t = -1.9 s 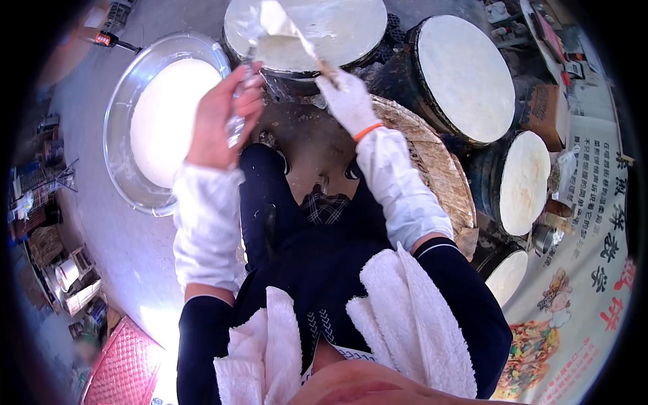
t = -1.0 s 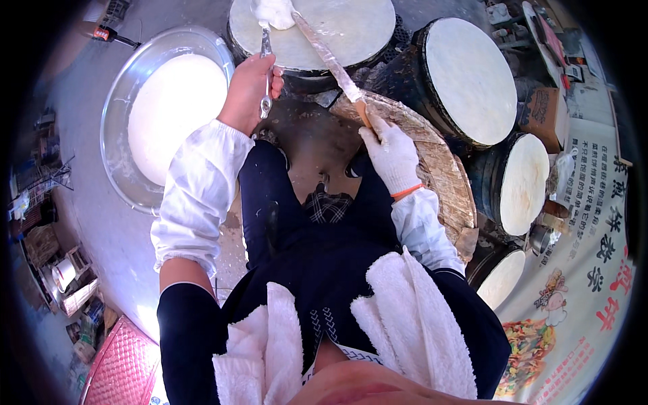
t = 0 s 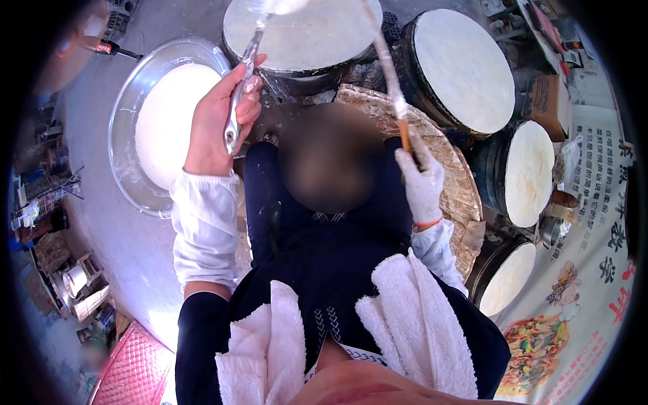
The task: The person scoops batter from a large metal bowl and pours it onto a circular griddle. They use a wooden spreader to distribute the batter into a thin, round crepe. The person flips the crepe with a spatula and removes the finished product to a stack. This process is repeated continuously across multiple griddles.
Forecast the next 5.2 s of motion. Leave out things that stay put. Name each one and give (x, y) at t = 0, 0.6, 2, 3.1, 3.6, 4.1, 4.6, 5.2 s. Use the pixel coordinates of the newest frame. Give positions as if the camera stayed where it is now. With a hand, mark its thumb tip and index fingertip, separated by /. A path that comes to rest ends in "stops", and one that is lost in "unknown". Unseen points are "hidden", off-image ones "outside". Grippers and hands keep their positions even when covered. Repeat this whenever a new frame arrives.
metal ladle: (249, 59) (360, 163) (494, 192) (481, 316) (465, 337) (483, 301) (380, 192) (155, 165)
long wooden spreader: (395, 91) (438, 171) (474, 206) (470, 304) (455, 326) (472, 299) (488, 241) (294, 163)
thin round cooked crepe: (530, 173) (530, 173) (535, 192) (280, 401) (270, 381) outside hidden hidden
left hand: (241, 67)/(264, 62) (342, 162)/(356, 174) (483, 205)/(481, 199) (483, 310)/(478, 308) (460, 328)/(462, 328) (476, 305)/(473, 301) (377, 217)/(386, 205) (160, 183)/(168, 184)
right hand: (397, 151)/(407, 133) (424, 235)/(410, 222) (530, 211)/(530, 213) (274, 393)/(276, 396) (269, 357)/(269, 361) (445, 342)/(455, 326) (452, 286)/(455, 266) (330, 201)/(323, 168)

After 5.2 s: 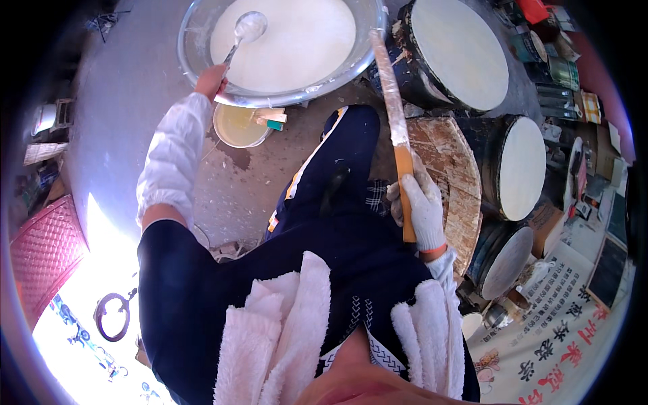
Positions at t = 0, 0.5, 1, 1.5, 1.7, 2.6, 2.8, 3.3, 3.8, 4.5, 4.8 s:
metal ladle: (234, 49) (266, 82) (289, 96) outside outside (518, 239) (529, 280) (520, 267) (551, 251) (452, 189) (447, 191)
long wooden spreader: (398, 137) (339, 74) (335, 97) outside outside (477, 286) (475, 319) (490, 309) (492, 293) (482, 297) (493, 292)
left hand: (225, 66)/(229, 73) (251, 89)/(249, 98) (285, 102)/(293, 109) (263, 19)/(280, 19) (213, 12)/(239, 11) (515, 232)/(506, 238) (528, 278)/(520, 280) (508, 259)/(513, 255) (544, 258)/(544, 250) (421, 193)/(425, 191) (419, 194)/(424, 191)
right hand: (410, 177)/(410, 154) (353, 87)/(346, 81) (325, 88)/(321, 93) (347, 43)/outside (347, 41)/(338, 2) (461, 297)/(466, 288) (460, 325)/(463, 318) (482, 305)/(484, 306) (487, 288)/(489, 287) (472, 293)/(472, 297) (487, 289)/(487, 290)

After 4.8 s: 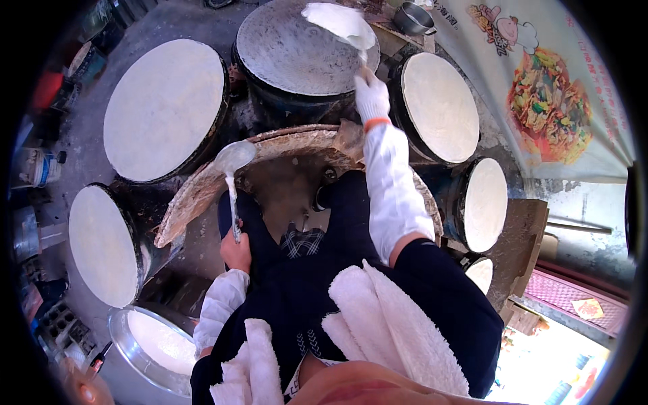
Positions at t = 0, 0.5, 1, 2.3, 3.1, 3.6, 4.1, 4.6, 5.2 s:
metal ladle: (232, 189) (231, 188) (229, 187) (225, 192) (222, 192) (215, 193) (215, 193) (233, 179) (239, 174)
long wooden spreader: (363, 61) (314, 40) (325, 38) (301, 66) (263, 87) (246, 70) (303, 103) (350, 113) (351, 124)
left hand: (241, 234)/(239, 223) (241, 233)/(239, 222) (241, 231)/(238, 220) (240, 235)/(237, 224) (239, 236)/(236, 225) (235, 235)/(232, 225) (235, 237)/(232, 226) (246, 225)/(243, 214) (249, 221)/(247, 211)
right hand: (357, 76)/(362, 69) (314, 55)/(318, 49) (326, 49)/(326, 40) (335, 82)/(329, 71) (261, 108)/(262, 97) (245, 88)/(244, 85) (294, 116)/(291, 129) (349, 133)/(340, 137) (367, 148)/(361, 134)

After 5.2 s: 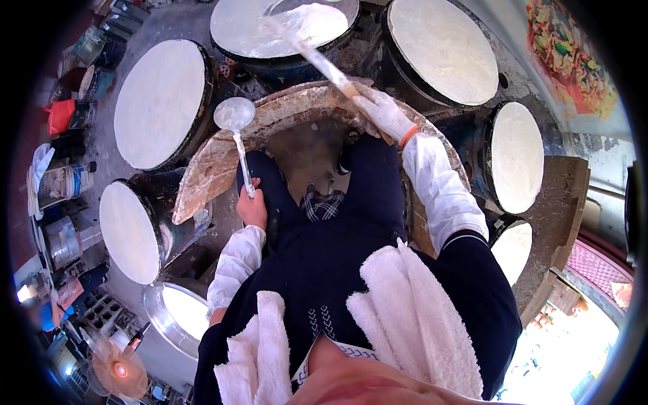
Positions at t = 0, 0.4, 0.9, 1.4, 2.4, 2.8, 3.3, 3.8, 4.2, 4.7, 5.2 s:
metal ladle: (240, 147) (240, 148) (237, 152) (238, 150) (216, 53) (250, 41) (220, 66) (222, 166) (279, 183) (340, 210) (374, 210)
long wooden spreader: (334, 76) (345, 31) (342, 11) (355, 30) (316, 30) (290, 41) (285, 45) (340, 46) (382, 141) (427, 213) (453, 273)
left hand: (255, 190)/(253, 181) (256, 190)/(253, 181) (256, 191)/(254, 181) (254, 192)/(252, 182) (214, 65)/(227, 66) (252, 44)/(260, 51) (218, 71)/(233, 66) (219, 181)/(238, 168) (261, 200)/(283, 189) (299, 215)/(330, 216) (339, 208)/(366, 212)
right hand: (355, 97)/(350, 84) (350, 52)/(353, 34) (338, 16)/(340, 16) (351, 46)/(356, 36) (331, 46)/(334, 39) (302, 64)/(302, 54) (296, 56)/(305, 54) (342, 82)/(348, 65) (379, 186)/(388, 166) (392, 250)/(408, 233) (421, 279)/(420, 272)

